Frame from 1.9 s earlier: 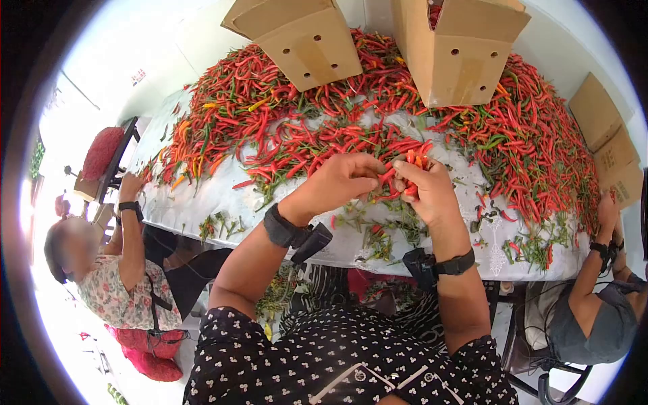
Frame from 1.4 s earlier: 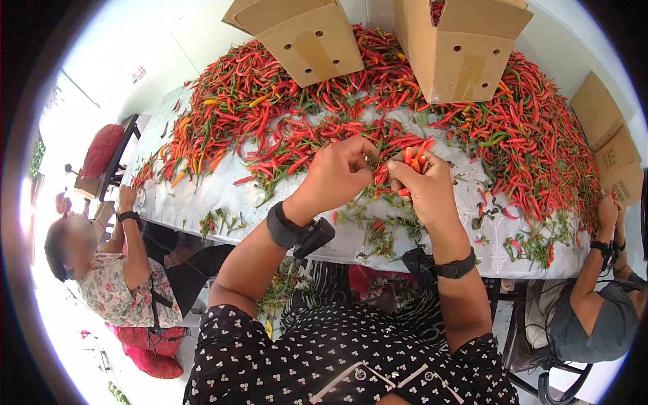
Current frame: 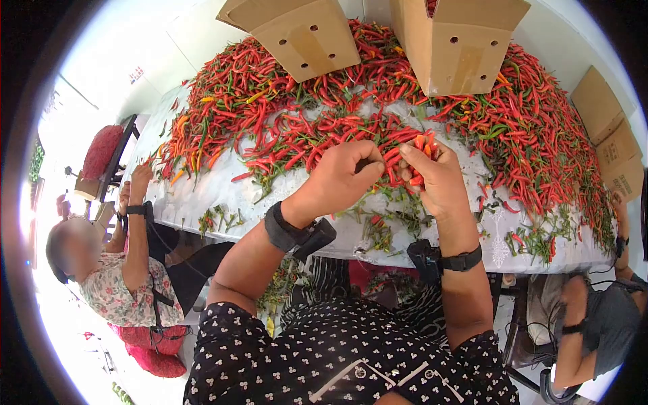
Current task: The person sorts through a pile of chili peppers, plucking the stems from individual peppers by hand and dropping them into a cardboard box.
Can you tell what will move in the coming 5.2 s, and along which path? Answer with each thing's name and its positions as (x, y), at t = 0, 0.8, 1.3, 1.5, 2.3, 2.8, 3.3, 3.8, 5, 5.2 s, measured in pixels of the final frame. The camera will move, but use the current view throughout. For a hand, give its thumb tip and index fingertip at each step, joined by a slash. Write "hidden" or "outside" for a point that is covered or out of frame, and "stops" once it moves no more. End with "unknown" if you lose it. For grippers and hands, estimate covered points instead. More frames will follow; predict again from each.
handful of red chili peppers: (423, 159) (424, 162) (412, 166) (413, 164) (545, 274) (513, 238) (384, 172) (431, 159) (395, 173) (390, 174)
clump of green chili stems: (383, 223) (383, 223) (383, 223) (383, 223) (391, 222) (354, 233) (227, 216) hidden hidden hidden
left hand: (380, 169)/(377, 170) (358, 185)/(355, 185) (372, 177)/(367, 173) (370, 174)/(364, 171) (385, 206)/(389, 191) (355, 237)/(359, 226) (233, 220)/(230, 212) (288, 158)/(289, 136) (350, 167)/(355, 171) (362, 175)/(362, 176)
right hand: (405, 145)/(407, 151) (415, 142)/(411, 146) (394, 157)/(392, 157) (393, 157)/(392, 155) (532, 268)/(533, 267) (499, 225)/(499, 222) (358, 172)/(363, 172) (412, 145)/(410, 149) (377, 164)/(374, 160) (372, 166)/(371, 163)

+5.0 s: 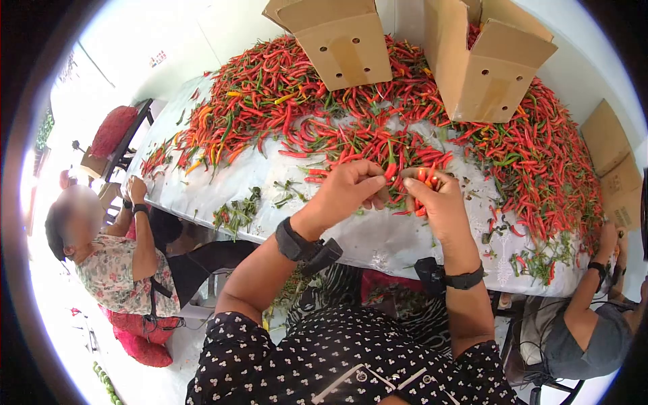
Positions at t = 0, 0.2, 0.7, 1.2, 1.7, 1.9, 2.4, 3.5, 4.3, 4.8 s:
handful of red chili peppers: (424, 190) (419, 191) (412, 196) (407, 201) (419, 194) (418, 194) (406, 197) (417, 194) (395, 204) (398, 200)
red chili pepper: (390, 172) (399, 180) (390, 196) (390, 198) hidden hidden hidden hidden hidden hidden
left hand: (383, 181)/(385, 184) (393, 189)/(392, 190) (387, 181)/(381, 185) (356, 184)/(351, 178) (346, 197)/(343, 190) (354, 193)/(352, 187) (373, 204)/(370, 203) (344, 204)/(345, 192) (366, 210)/(369, 205) (365, 211)/(362, 208)
right hand: (409, 181)/(405, 176) (404, 182)/(401, 179) (392, 198)/(397, 198) (392, 201)/(393, 200) (415, 180)/(405, 174) (406, 183)/(402, 178) (388, 193)/(391, 184) (415, 176)/(411, 174) (382, 195)/(380, 191) (384, 192)/(387, 191)

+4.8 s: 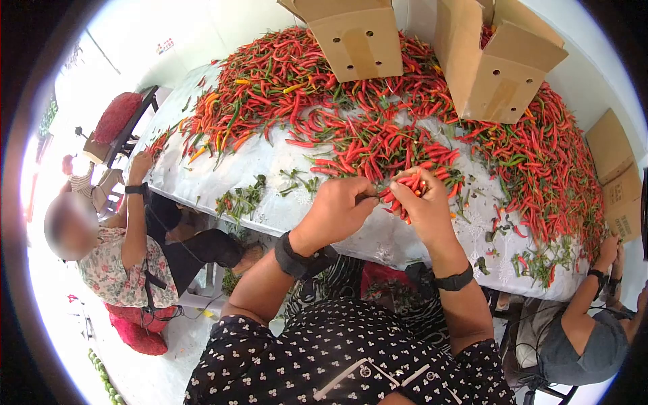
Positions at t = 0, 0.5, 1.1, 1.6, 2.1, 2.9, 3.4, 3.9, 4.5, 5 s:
handful of red chili peppers: (406, 192) (427, 222) (551, 312) (561, 13) hidden hidden hidden hidden hidden hidden
left hand: (373, 202)/(370, 199) (354, 193)/(348, 194) (321, 181)/(317, 176) (329, 209)/(324, 206) (373, 182)/(368, 177) (450, 163)/(446, 156) (456, 170)/(457, 169) (460, 166)/(459, 168) (448, 159)/(445, 158) (429, 192)/(424, 195)
right hand: (393, 183)/(395, 182) (422, 214)/(427, 210) (561, 300)/(559, 299) outside/(554, 5) (533, 131)/(526, 127) (504, 169)/(496, 169) (462, 173)/(456, 173) (464, 171)/(456, 171) (449, 177)/(446, 177) (457, 175)/(451, 173)

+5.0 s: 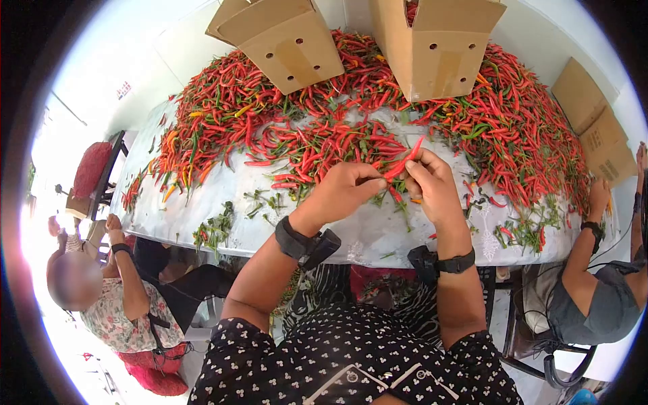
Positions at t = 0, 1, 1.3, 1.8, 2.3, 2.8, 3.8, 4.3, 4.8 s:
small bunch of red chili peppers: (407, 160) (441, 157) (444, 163) (437, 158) (415, 167) (415, 168) (427, 164) stops
red chili pepper: hidden hidden hidden (389, 185) (394, 197) (400, 192) hidden hidden hidden
left hand: (383, 185)/(380, 189) (378, 223)/(381, 214) (396, 210)/(406, 201) (394, 169)/(388, 168) (391, 165)/(387, 168) (381, 153)/(377, 165) (385, 173)/(383, 177) (390, 161)/(392, 168) (391, 159)/(393, 164)
right hand: (409, 162)/(403, 161) (445, 151)/(432, 154) (450, 145)/(439, 150) (420, 160)/(413, 166) (393, 183)/(390, 176) (394, 183)/(392, 180) (401, 176)/(402, 174) (393, 179)/(394, 175) (398, 177)/(397, 176)

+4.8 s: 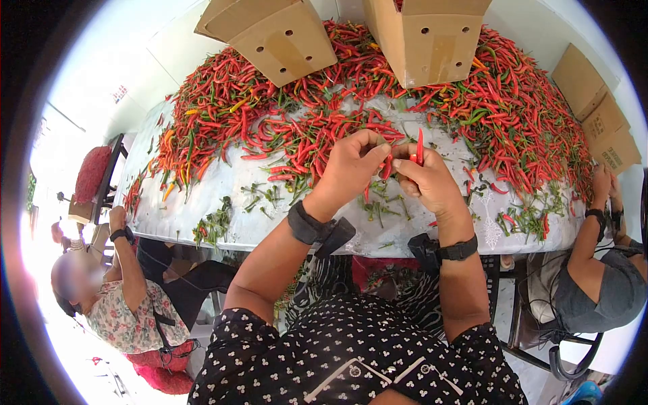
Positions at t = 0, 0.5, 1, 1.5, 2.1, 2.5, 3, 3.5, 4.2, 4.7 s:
small bunch of red chili peppers: (419, 151) (420, 154) (462, 153) (468, 151) (440, 146) (437, 149) (443, 151) (466, 150) (449, 153) (438, 152)
red chili pepper: (387, 167) (391, 172) (455, 145) hidden hidden hidden hidden hidden hidden hidden
orange-red chili pepper: hidden hidden hidden (419, 174) (409, 152) (408, 166) (413, 158) hidden hidden hidden
red chili pepper: hidden hidden hidden hidden hidden hidden hidden hidden (407, 150) (412, 164)
left hand: (385, 146)/(388, 151) (387, 151)/(386, 161) (403, 177)/(393, 172) (414, 177)/(408, 168) (404, 156)/(400, 152) (400, 148)/(396, 148) (394, 140)/(396, 147) (425, 156)/(428, 148) (407, 132)/(408, 137) (409, 143)/(408, 149)
right hand: (393, 164)/(392, 163) (393, 172)/(392, 165) (459, 137)/(447, 128) (454, 134)/(453, 136) (411, 153)/(409, 150) (410, 158)/(406, 155) (422, 157)/(414, 153) (473, 130)/(460, 126) (433, 142)/(431, 147) (410, 158)/(411, 158)

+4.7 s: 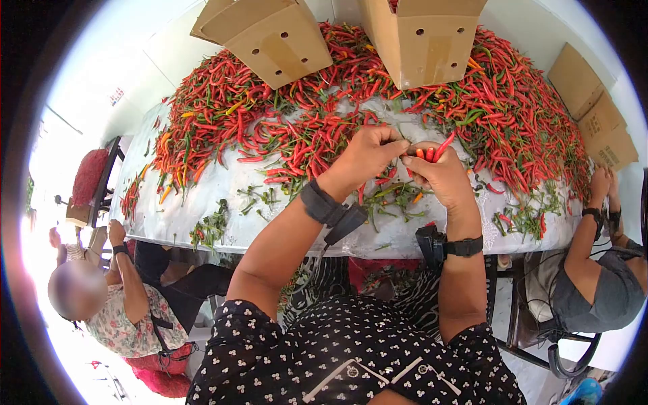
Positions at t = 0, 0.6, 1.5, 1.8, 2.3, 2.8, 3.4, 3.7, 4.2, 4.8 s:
small bunch of red chili peppers: (433, 153) (446, 158) (432, 153) (427, 156) (428, 155) (437, 150) (441, 154) (433, 161) (417, 156) (414, 162)
curved red chili pepper: hidden hidden hidden hidden hidden hidden hidden (387, 165) (394, 176) (399, 184)
left hand: (405, 145)/(404, 150) (397, 169)/(392, 165) (394, 150)/(393, 151) (397, 152)/(395, 153) (396, 150)/(393, 145) (386, 151)/(393, 142) (396, 174)/(395, 165) (393, 139)/(389, 147) (393, 141)/(384, 146) (386, 142)/(382, 156)
right hand: (406, 159)/(406, 159) (441, 138)/(434, 143) (406, 158)/(403, 154) (398, 163)/(399, 161) (398, 160)/(400, 160) (413, 149)/(407, 150) (447, 133)/(437, 138) (426, 143)/(423, 146) (396, 160)/(396, 160) (394, 170)/(391, 166)

